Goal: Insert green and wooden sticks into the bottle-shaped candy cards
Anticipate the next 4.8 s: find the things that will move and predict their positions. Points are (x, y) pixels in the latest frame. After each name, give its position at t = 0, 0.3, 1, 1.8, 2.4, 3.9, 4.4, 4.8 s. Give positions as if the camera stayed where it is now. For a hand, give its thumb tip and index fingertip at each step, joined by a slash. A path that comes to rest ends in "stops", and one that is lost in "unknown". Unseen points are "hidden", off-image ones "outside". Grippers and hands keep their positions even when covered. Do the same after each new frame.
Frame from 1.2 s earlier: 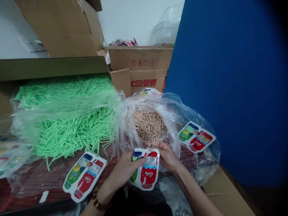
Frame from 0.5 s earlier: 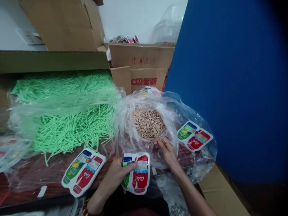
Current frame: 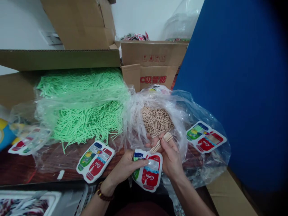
bottle-shaped candy card: (148, 170) (147, 169) (142, 159) (139, 154) (139, 153) (201, 137) (205, 137) (193, 136)
bunch of wooden sticks: (161, 143) (161, 144) (147, 153) (143, 148) (144, 148) hidden hidden hidden
left hand: (149, 163)/(149, 164) (147, 161)/(149, 159) (142, 151)/(144, 152) (141, 150)/(140, 148) (141, 151)/(139, 151) (141, 156)/(142, 150) (96, 158)/(97, 153) (86, 155)/(86, 148)
right hand: (162, 139)/(160, 137) (160, 142)/(159, 140) (153, 145)/(147, 136) (141, 153)/(141, 145) (142, 152)/(141, 144) (210, 138)/(209, 136) (199, 140)/(202, 134) (116, 135)/(115, 136)

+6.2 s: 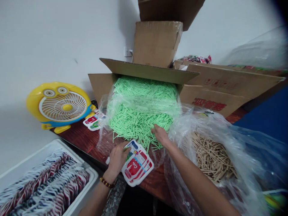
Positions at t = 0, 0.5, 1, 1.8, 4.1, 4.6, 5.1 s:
bottle-shaped candy card: (134, 161) (132, 156) (134, 163) (139, 174) (139, 197) (143, 194) (146, 196)
bunch of green sticks: hidden (156, 129) (156, 144) (156, 150) hidden (160, 150) (150, 161)
left hand: (129, 148)/(131, 145) (130, 146)/(129, 147) (131, 149)/(130, 148) (137, 159)/(136, 159) (140, 173)/(138, 178) (140, 172)/(137, 175) (146, 169)/(143, 172)
right hand: (153, 130)/(152, 130) (153, 129)/(153, 133) (154, 144)/(152, 145) (154, 150)/(151, 152) unknown

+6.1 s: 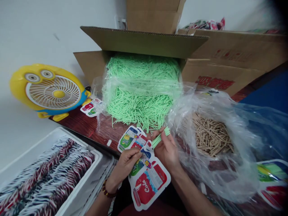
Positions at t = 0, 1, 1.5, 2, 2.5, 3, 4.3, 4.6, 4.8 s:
bottle-shaped candy card: (148, 178) (149, 166) (149, 155) (151, 156) (152, 159) (171, 171) (182, 179) stops
bunch of green sticks: (160, 137) (143, 153) (144, 148) (145, 148) (145, 150) hidden hidden hidden hidden
left hand: (142, 153)/(138, 164) (145, 147)/(145, 150) (146, 151)/(146, 147) (148, 153)/(148, 149) (153, 153)/(150, 143) (175, 162)/(173, 164) (187, 169)/(181, 169) (189, 171)/(183, 171) (191, 171)/(183, 171)
right hand: (162, 132)/(159, 132) (149, 158)/(144, 137) (152, 144)/(150, 145) (152, 144)/(153, 147) (154, 148)/(155, 149) (176, 159)/(178, 163) (221, 142)/(216, 143) unknown

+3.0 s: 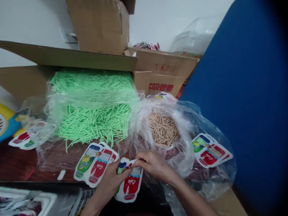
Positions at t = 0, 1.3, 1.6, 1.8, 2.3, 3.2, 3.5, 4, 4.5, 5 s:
bottle-shaped candy card: (129, 179) (141, 182) (142, 184) (141, 183) (143, 180) (140, 183) (143, 185) (148, 187) (146, 186) (145, 175)
bunch of wooden sticks: hidden hidden hidden hidden (169, 136) (167, 140) (175, 139) (165, 149) (158, 153) (152, 154)
left hand: (132, 168)/(132, 170) (144, 170)/(141, 172) (145, 171)/(142, 173) (146, 171)/(142, 173) (146, 169)/(143, 172) (144, 170)/(140, 173) (145, 172)/(142, 175) (150, 172)/(147, 175) (148, 172)/(148, 170) (148, 164)/(148, 163)
right hand: (132, 164)/(136, 168) (170, 134)/(168, 136) unknown

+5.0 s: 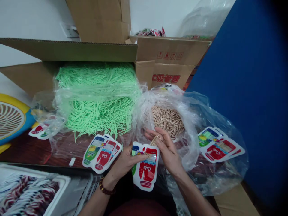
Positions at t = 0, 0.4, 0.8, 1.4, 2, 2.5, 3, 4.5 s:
bottle-shaped candy card: (145, 166) (144, 158) (144, 156) (128, 153) (134, 161) (140, 168) (141, 168) (150, 151)
bunch of wooden sticks: (152, 146) (149, 150) (150, 147) (133, 146) (139, 153) (146, 161) (147, 160) (160, 148)
single wooden stick: hidden hidden hidden (152, 169) (156, 157) (161, 145) (151, 144) hidden
left hand: (148, 155)/(148, 154) (146, 149)/(145, 148) (146, 151)/(144, 145) (134, 148)/(132, 145) (138, 155)/(136, 153) (144, 163)/(142, 161) (146, 163)/(143, 160) (147, 150)/(146, 143)
right hand: (157, 140)/(155, 131) (155, 147)/(152, 137) (149, 152)/(147, 146) (149, 156)/(148, 158) (152, 162)/(150, 159) (167, 139)/(167, 135) (153, 139)/(155, 136) (160, 153)/(157, 146)

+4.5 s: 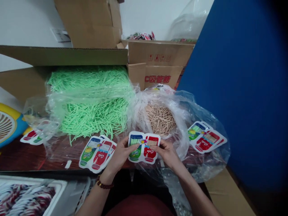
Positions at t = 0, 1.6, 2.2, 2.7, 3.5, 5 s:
bottle-shaped candy card: (144, 147) (190, 134) (190, 134) (190, 134) (190, 134) hidden
left hand: (140, 145)/(140, 139) (94, 148)/(90, 145) (88, 149)/(87, 146) (91, 150)/(89, 143) (87, 148)/(88, 148) (88, 146)/(91, 147)
right hand: (152, 147)/(150, 141) (160, 132)/(159, 130) (109, 131)/(114, 132) (107, 131)/(110, 129) (109, 125)/(111, 127) (106, 125)/(107, 126)

